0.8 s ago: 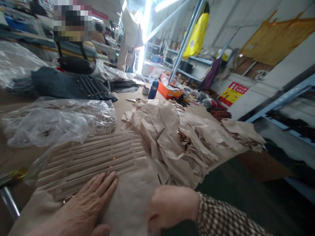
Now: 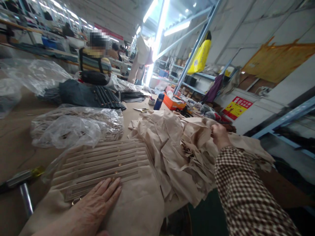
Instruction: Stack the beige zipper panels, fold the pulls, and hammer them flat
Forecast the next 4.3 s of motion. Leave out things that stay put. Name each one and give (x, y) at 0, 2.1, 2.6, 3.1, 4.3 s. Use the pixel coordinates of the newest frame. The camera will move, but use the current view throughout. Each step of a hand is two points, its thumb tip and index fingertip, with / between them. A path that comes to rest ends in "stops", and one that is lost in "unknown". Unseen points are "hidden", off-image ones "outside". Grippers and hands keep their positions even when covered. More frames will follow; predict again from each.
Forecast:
beige zipper panel: hidden (97, 185) (129, 184) outside (111, 223)
left hand: (97, 232)/(120, 191) (104, 139)/(112, 142) (92, 181)/(104, 172) (103, 192)/(92, 202) outside/(126, 200)

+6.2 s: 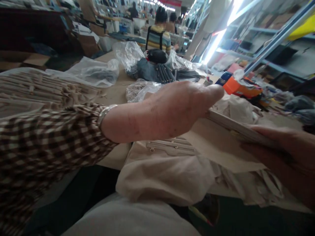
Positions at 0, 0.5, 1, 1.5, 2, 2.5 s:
beige zipper panel: (224, 141) (165, 185) (161, 178) (172, 169) stops
left hand: (208, 103)/(198, 110) (162, 150)/(158, 155) (160, 147)/(158, 148) (152, 176)/(175, 172) (156, 186)/(179, 171) (153, 183)/(175, 172)

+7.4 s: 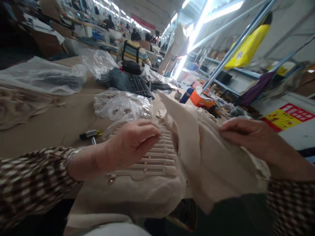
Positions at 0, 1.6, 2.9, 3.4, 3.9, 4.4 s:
beige zipper panel: (212, 157) (151, 232) (143, 189) stops
left hand: (158, 141)/(160, 146) (124, 203)/(127, 208) unknown
right hand: (226, 130)/(219, 130) (174, 191)/(174, 193) (204, 158)/(200, 157) (212, 143)/(211, 145) (218, 133)/(216, 131) (177, 146)/(174, 136)

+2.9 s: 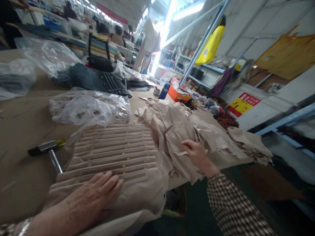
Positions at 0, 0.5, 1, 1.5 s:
right hand: (182, 147)/(179, 148) (190, 133)/(190, 135) (193, 123)/(192, 122) (157, 141)/(153, 132)

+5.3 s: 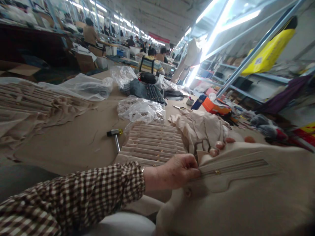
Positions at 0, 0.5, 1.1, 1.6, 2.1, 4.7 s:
beige zipper panel: (236, 190) (188, 197) (152, 203) (152, 195) (153, 191) (148, 192)

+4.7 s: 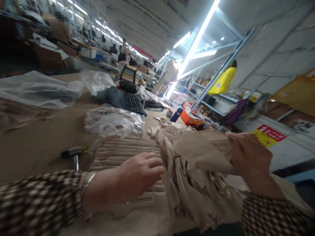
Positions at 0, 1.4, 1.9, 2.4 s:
beige zipper panel: (207, 152) (196, 168) (162, 214) outside
left hand: (159, 176)/(164, 179) (182, 145)/(181, 133) unknown

